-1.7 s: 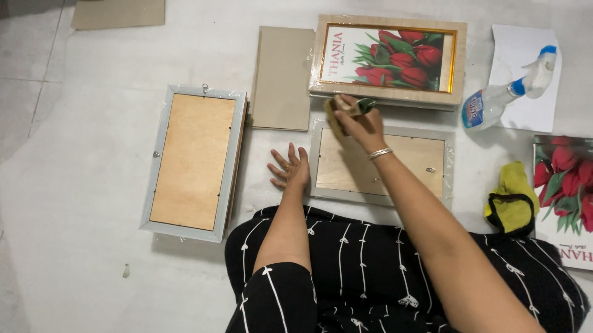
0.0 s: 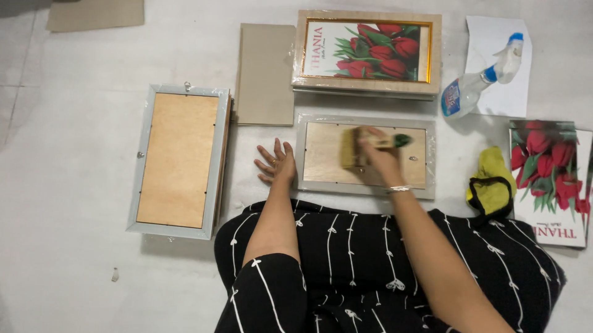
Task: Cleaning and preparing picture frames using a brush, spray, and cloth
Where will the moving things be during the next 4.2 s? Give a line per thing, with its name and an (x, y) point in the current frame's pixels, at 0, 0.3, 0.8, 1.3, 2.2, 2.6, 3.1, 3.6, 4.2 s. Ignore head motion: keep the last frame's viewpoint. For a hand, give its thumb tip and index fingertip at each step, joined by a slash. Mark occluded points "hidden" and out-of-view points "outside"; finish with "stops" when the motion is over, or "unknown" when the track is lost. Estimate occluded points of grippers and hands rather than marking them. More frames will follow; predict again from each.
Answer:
wide paintbrush with green-tipped wooden handle: (369, 145) (460, 160) (322, 154) (368, 167) (316, 168) (422, 169) (463, 151) (463, 160) (453, 158)
left hand: (286, 142)/(275, 141) (285, 143)/(274, 141) (283, 143)/(274, 141) (284, 142)/(274, 141) (283, 141)/(273, 140) (291, 141)/(274, 140) (307, 153)/(271, 140) (308, 156)/(272, 142) (303, 150)/(273, 138)
right hand: (385, 139)/(383, 133) (446, 150)/(461, 140) (308, 154)/(312, 140) (353, 162)/(361, 150) (300, 167)/(304, 150) (402, 162)/(414, 152) (443, 149)/(451, 134) (455, 165)/(437, 151) (413, 159)/(426, 158)

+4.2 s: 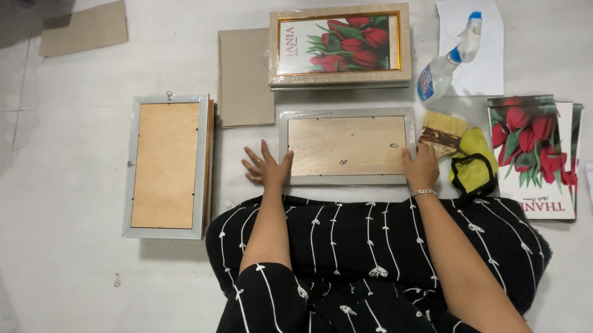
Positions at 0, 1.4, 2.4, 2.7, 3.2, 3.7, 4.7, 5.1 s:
left hand: (293, 151)/(263, 141) (290, 148)/(287, 149) (324, 170)/(324, 170) (325, 172)/(325, 172) (308, 166)/(286, 148) (320, 175)/(289, 146) stops
right hand: (403, 151)/(416, 149) (382, 183)/(384, 169) (383, 185)/(385, 174) (365, 149)/(372, 147) (319, 129)/(325, 113) (319, 125)/(324, 121) (377, 122)/(375, 115) (398, 123)/(397, 112)

